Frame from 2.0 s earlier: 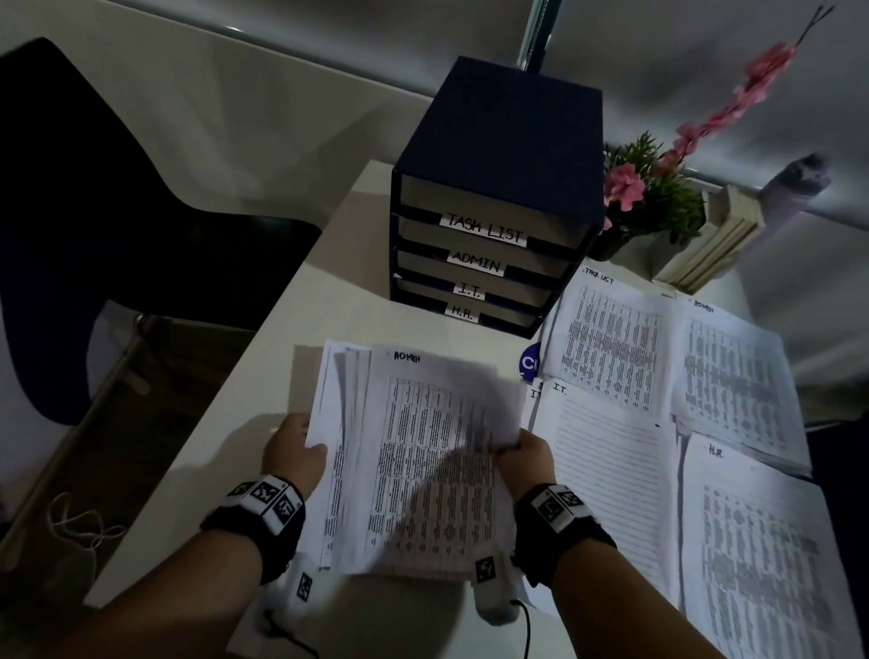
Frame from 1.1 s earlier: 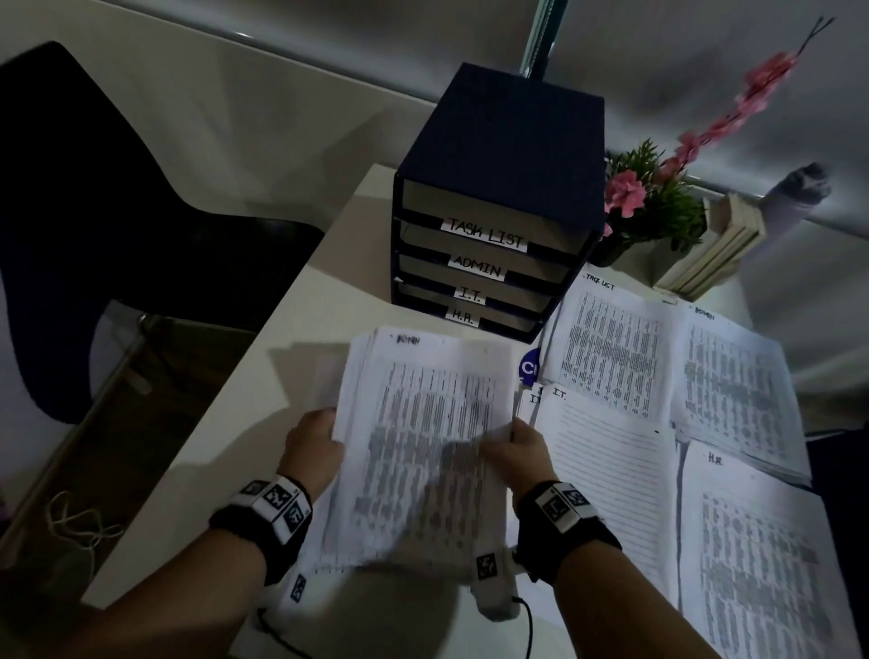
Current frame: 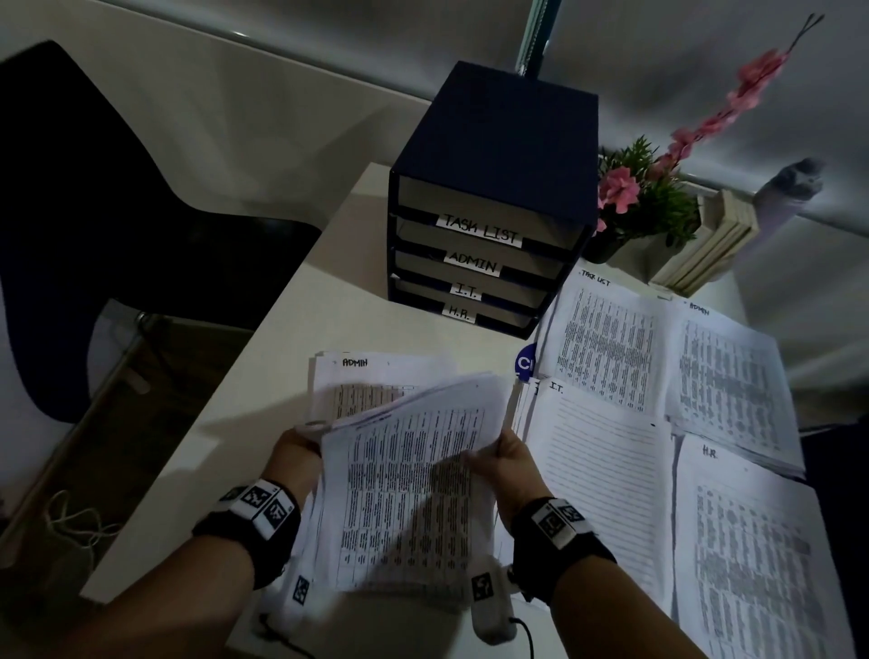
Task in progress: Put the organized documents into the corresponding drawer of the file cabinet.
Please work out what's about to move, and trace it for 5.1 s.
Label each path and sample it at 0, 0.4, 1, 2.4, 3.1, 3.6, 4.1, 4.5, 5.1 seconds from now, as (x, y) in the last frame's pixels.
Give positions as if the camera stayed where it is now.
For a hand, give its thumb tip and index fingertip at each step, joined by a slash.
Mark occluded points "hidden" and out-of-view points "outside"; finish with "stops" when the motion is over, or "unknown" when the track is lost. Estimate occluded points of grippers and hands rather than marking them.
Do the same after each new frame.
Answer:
sheaf of papers labeled Admin: (405, 486) (423, 429) (438, 378) (736, 388) stops
sheaf of papers labeled Admin: (369, 385) (369, 385) (369, 385) (369, 385) (369, 385) (393, 458) (418, 458) (406, 461) (427, 433)
sheaf of papers labeled Task List: hidden hidden hidden hidden hidden hidden (325, 412) (357, 347) (325, 402)
left hand: (328, 439)/(346, 445) (354, 408)/(354, 390) (383, 393)/(380, 367) (550, 500)/(568, 442) (330, 444)/(298, 420) (330, 440)/(328, 451) (317, 422)/(313, 439) (303, 431)/(304, 424) (355, 404)/(313, 380)
right hand: (462, 461)/(461, 436) (482, 412)/(503, 422) (495, 443)/(502, 429) (837, 463)/(843, 447) (488, 447)/(478, 451) (452, 450)/(457, 442) (478, 447)/(474, 456) (467, 457)/(462, 451) (484, 437)/(485, 431)

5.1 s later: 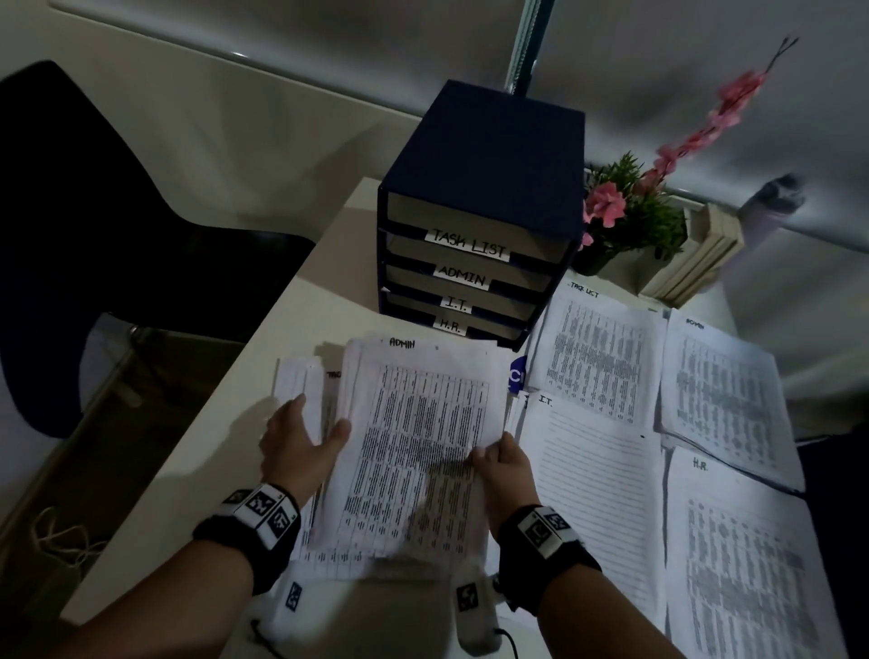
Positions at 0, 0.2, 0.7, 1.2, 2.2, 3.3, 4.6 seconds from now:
sheaf of papers labeled Admin: (414, 448) (437, 432) (556, 371) (740, 404) (754, 398) hidden hidden
sheaf of papers labeled Task List: (301, 387) (301, 387) (301, 387) (301, 387) (301, 387) (397, 465) (394, 464)
left hand: (343, 419)/(302, 394) (390, 409)/(364, 384) (481, 369)/(475, 341) (561, 496)/(568, 440) (342, 440)/(314, 407) (305, 437)/(292, 444) (314, 488)/(343, 478)
right hand: (473, 452)/(474, 445) (495, 433)/(498, 427) (591, 453)/(603, 460) (722, 495)/(737, 493) (525, 449)/(516, 444) (484, 475)/(481, 483) (446, 471)/(458, 467)

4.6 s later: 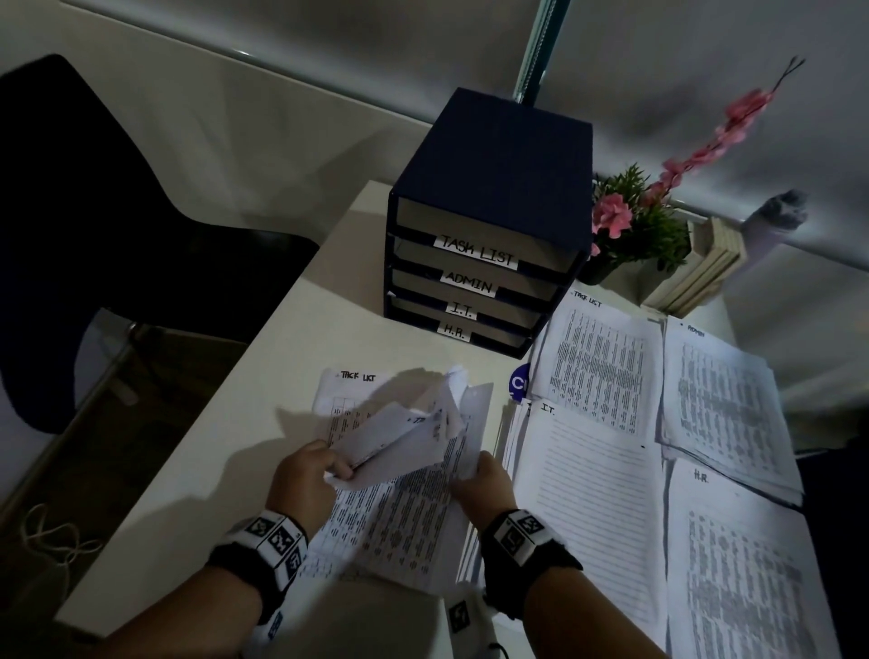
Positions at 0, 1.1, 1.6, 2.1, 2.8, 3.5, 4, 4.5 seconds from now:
sheaf of papers labeled Task List: (396, 469) (422, 335) (447, 377) (664, 399) (621, 360) hidden hidden hidden
paper stack labeled I.T.: (591, 514) (591, 514) (591, 514) (591, 514) (608, 520) (572, 498) (553, 383) (548, 397)
left hand: (317, 492)/(348, 483) (367, 357)/(355, 331) (393, 367)/(393, 347) (504, 437)/(493, 406) (537, 506)/(489, 436) (488, 476)/(490, 456) (463, 388)/(451, 336) (482, 359)/(453, 311)
right hand: (449, 477)/(461, 473) (484, 400)/(488, 364) (507, 419)/(518, 393) (701, 456)/(710, 460) (687, 393)/(702, 381) (630, 471)/(651, 440) (604, 399)/(632, 369) (613, 392)/(647, 313)

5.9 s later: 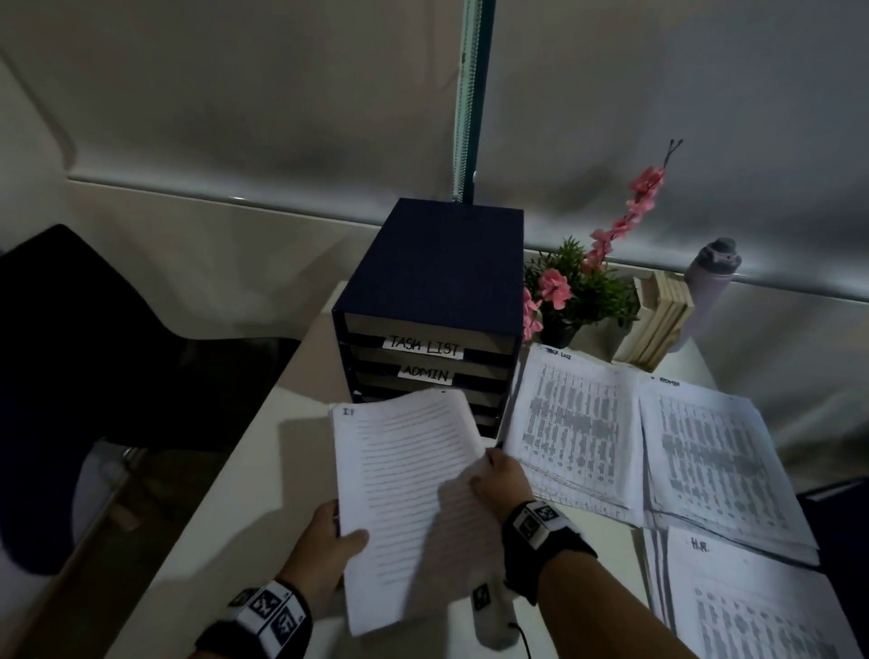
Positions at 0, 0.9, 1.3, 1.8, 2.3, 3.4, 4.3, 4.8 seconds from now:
paper stack labeled I.T.: (414, 503) (418, 399) (426, 396) stops
paper stack labeled H.R.: (747, 605) (747, 605) (747, 605) (747, 605) outside (476, 562) (465, 479) (425, 540)
left hand: (369, 534)/(360, 508) (366, 385)/(363, 387) (394, 389)/(382, 381) (472, 528)/(464, 505) (577, 630)/(567, 592) (437, 520)/(415, 506) (413, 463)/(407, 424) (371, 519)/(362, 508)
right hand: (478, 479)/(477, 458) (459, 423)/(454, 399) (470, 430)/(471, 404) (622, 538)/(606, 515) outside (541, 556)/(546, 532) (539, 484)/(545, 456) (493, 501)/(489, 507)

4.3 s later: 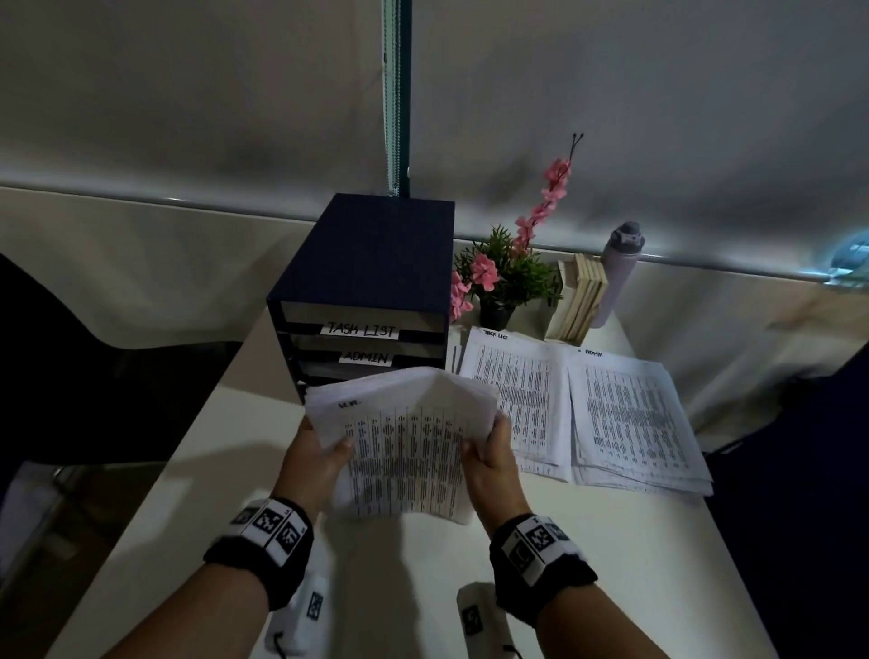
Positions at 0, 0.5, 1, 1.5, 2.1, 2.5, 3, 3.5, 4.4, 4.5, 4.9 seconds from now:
paper stack labeled H.R.: (401, 446) (370, 509) (364, 472) (356, 454) (366, 415) (369, 402) (360, 398) stops
paper stack labeled Admin: (634, 419) (634, 419) (634, 419) (634, 419) (634, 419) (634, 419) (634, 419) (626, 417) (619, 428) (616, 435) (590, 462)
paper stack labeled Task List: (519, 399) (519, 399) (519, 399) (519, 399) (519, 399) (519, 399) (519, 399) (511, 400) (512, 414) (507, 429) (466, 484)
left hand: (352, 437)/(344, 401) (318, 498)/(309, 490) (311, 527)/(310, 502) (296, 489)/(300, 470) (317, 409)/(313, 404) (324, 404)/(319, 400) (375, 435)/(366, 423) (473, 429)/(456, 440) (474, 458)/(452, 431) (463, 475)/(446, 446) (410, 542)/(391, 503)
right hand: (466, 442)/(468, 416) (434, 469)/(430, 474) (421, 428)/(421, 442) (406, 426)/(411, 417) (418, 426)/(401, 412) (413, 418)/(405, 402) (472, 436)/(456, 421) (652, 455)/(674, 441) (672, 478)/(687, 479) (671, 485)/(687, 486) (650, 529)/(660, 511)

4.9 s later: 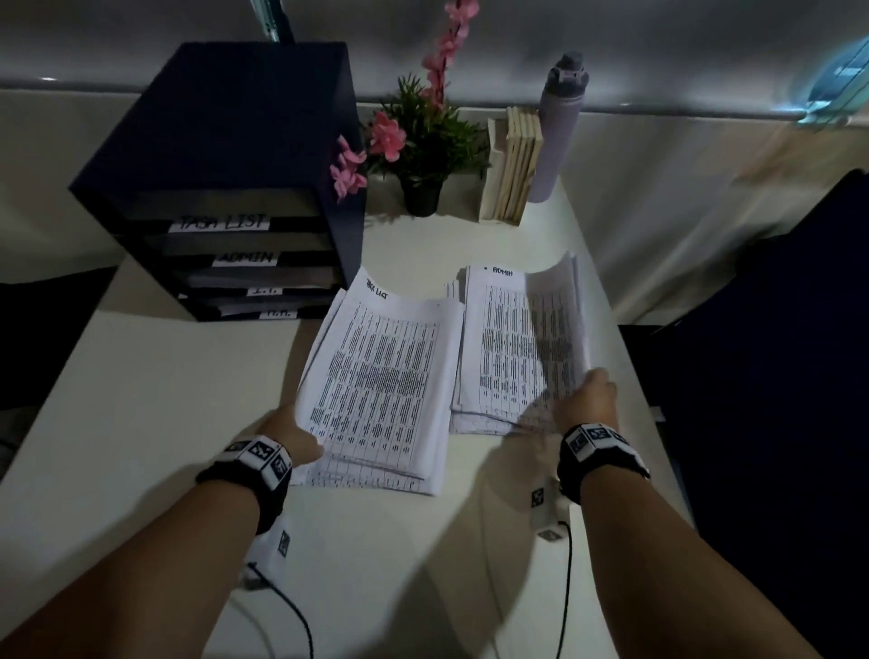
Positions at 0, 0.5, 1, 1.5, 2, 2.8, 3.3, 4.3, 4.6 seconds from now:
paper stack labeled Admin: (521, 347) (467, 335) (267, 252) (178, 319) (186, 418) (236, 383) (249, 322) (243, 248) (242, 243)
paper stack labeled Task List: (380, 383) (294, 463) (292, 485) stops
left hand: (324, 448)/(307, 411) (203, 506)/(179, 491) (234, 353)/(222, 321) (119, 373)/(63, 326) (76, 360)/(16, 342) (162, 365)/(153, 349) (178, 380)/(191, 353) (199, 256)/(187, 259) (179, 285)/(177, 266)
right hand: (573, 405)/(585, 386) (541, 411)/(538, 395) (409, 373)/(394, 349) (274, 390)/(290, 352) (286, 354)/(241, 282) (304, 344)/(304, 348) (313, 290)/(316, 298) (299, 259)/(305, 256) (323, 298)/(320, 284)

